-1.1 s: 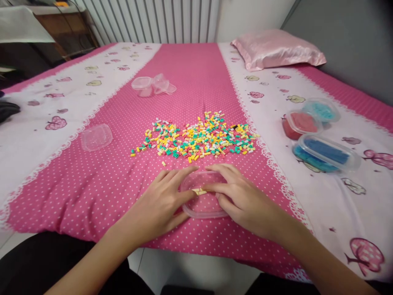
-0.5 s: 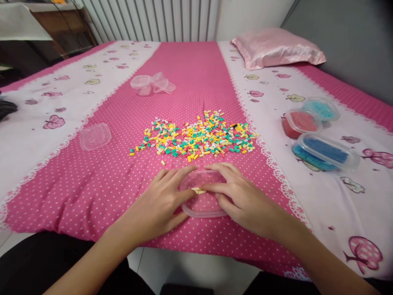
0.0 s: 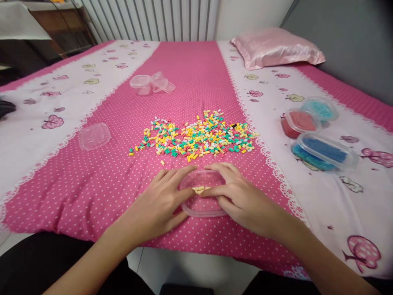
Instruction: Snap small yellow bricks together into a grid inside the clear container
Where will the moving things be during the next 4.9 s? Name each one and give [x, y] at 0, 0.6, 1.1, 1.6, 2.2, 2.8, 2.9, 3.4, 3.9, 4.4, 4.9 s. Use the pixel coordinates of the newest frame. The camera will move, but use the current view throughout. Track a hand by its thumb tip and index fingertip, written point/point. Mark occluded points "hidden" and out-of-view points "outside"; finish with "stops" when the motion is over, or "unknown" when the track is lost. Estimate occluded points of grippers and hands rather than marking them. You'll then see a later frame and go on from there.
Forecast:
left hand: [186, 205]/[196, 196] [187, 206]/[197, 198] [187, 206]/[197, 195] [185, 204]/[195, 193] [186, 204]/[195, 189] [189, 206]/[198, 186] [190, 206]/[198, 187] [190, 206]/[199, 186] [186, 207]/[192, 197] [186, 205]/[192, 197] [192, 208]/[194, 193]
right hand: [218, 194]/[197, 195] [219, 193]/[199, 190] [219, 192]/[200, 189] [218, 193]/[198, 196] [220, 192]/[199, 196] [208, 194]/[197, 196] [208, 195]/[197, 196] [208, 195]/[197, 196] [210, 191]/[196, 187] [209, 191]/[198, 189] [215, 189]/[206, 196]

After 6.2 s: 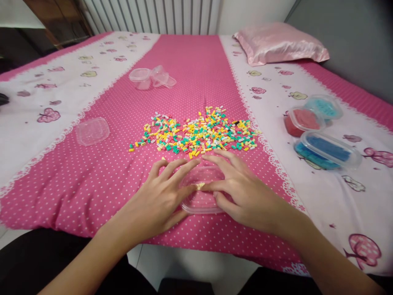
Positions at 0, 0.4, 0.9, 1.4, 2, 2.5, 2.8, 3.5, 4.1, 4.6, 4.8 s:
right hand: [218, 191]/[205, 195] [217, 188]/[207, 193] [216, 185]/[206, 188] [216, 186]/[206, 189] [215, 188]/[207, 194] [220, 184]/[213, 190] [220, 184]/[211, 189] [222, 181]/[218, 190] [224, 180]/[216, 187] [227, 182]/[219, 190] [228, 181]/[220, 189]

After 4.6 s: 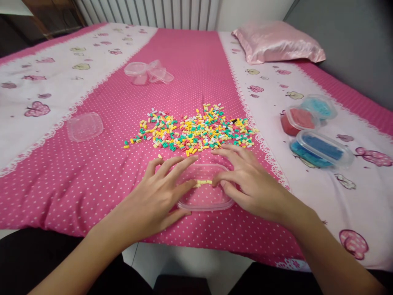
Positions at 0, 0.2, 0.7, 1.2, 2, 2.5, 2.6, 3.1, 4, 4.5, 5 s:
clear oval plastic container: [204, 188] [205, 187] [205, 187] [205, 187] [204, 187] [204, 189] [204, 189] [204, 189] [204, 189] [199, 186] [198, 181]
left hand: [190, 202]/[196, 185] [189, 203]/[196, 185] [189, 201]/[197, 185] [188, 201]/[194, 184] [187, 202]/[194, 185] [184, 199]/[192, 185] [184, 199]/[191, 185] [185, 199]/[192, 185] [184, 200]/[192, 184] [182, 198]/[191, 170] [188, 198]/[184, 163]
right hand: [224, 180]/[216, 188] [224, 179]/[217, 187] [223, 178]/[214, 184] [220, 180]/[210, 183] [221, 180]/[209, 183] [221, 180]/[209, 183] [222, 181]/[210, 184] [221, 181]/[210, 185] [222, 180]/[211, 184] [245, 164]/[237, 158] [244, 143]/[246, 136]

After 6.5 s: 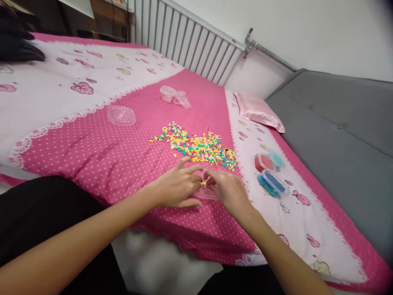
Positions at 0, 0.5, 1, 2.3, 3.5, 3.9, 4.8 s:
left hand: [203, 205]/[203, 189] [203, 206]/[198, 191] [202, 206]/[197, 192] [202, 205]/[195, 192] [200, 202]/[197, 191] [200, 202]/[196, 192] [198, 198]/[196, 192]

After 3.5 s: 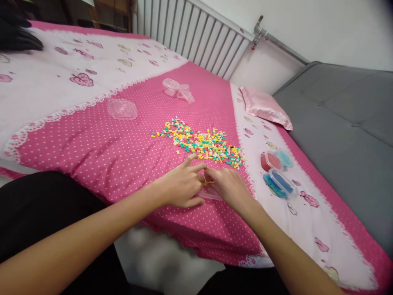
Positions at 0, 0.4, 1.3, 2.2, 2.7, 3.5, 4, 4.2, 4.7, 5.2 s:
small yellow brick: hidden hidden hidden hidden [237, 164] [217, 183] hidden hidden hidden hidden
left hand: [204, 202]/[200, 190] [204, 201]/[199, 190] [202, 197]/[200, 191] [198, 189]/[208, 184] [198, 188]/[210, 184] [199, 195]/[205, 187] [201, 199]/[204, 187] [202, 199]/[206, 187] stops
right hand: [208, 181]/[207, 181] [208, 180]/[208, 179] [211, 180]/[208, 181] [240, 164]/[243, 158] [236, 164]/[239, 159] [220, 185]/[214, 184] [220, 186]/[211, 185] [218, 183]/[212, 184] [216, 181]/[211, 184] [216, 181]/[211, 181]

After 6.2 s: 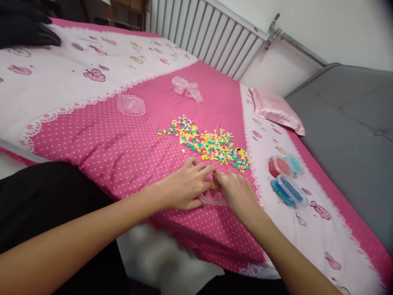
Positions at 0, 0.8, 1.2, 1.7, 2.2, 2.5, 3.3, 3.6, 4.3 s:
pale yellow brick grid: [214, 187] [213, 186] [213, 187] [213, 188] [213, 187] [213, 187] [213, 185] [212, 177] [207, 175]
left hand: [206, 200]/[212, 188] [206, 199]/[210, 188] [206, 199]/[210, 189] [206, 199]/[210, 189] [206, 199]/[210, 188] [206, 198]/[209, 189] [202, 196]/[210, 188] [198, 187]/[207, 182] [183, 174]/[182, 156]
right hand: [219, 182]/[215, 182] [218, 183]/[214, 183] [217, 182]/[214, 184] [216, 183]/[214, 184] [218, 182]/[215, 184] [216, 181]/[214, 183] [234, 173]/[231, 175] [252, 176]/[249, 178] [244, 187]/[245, 181]

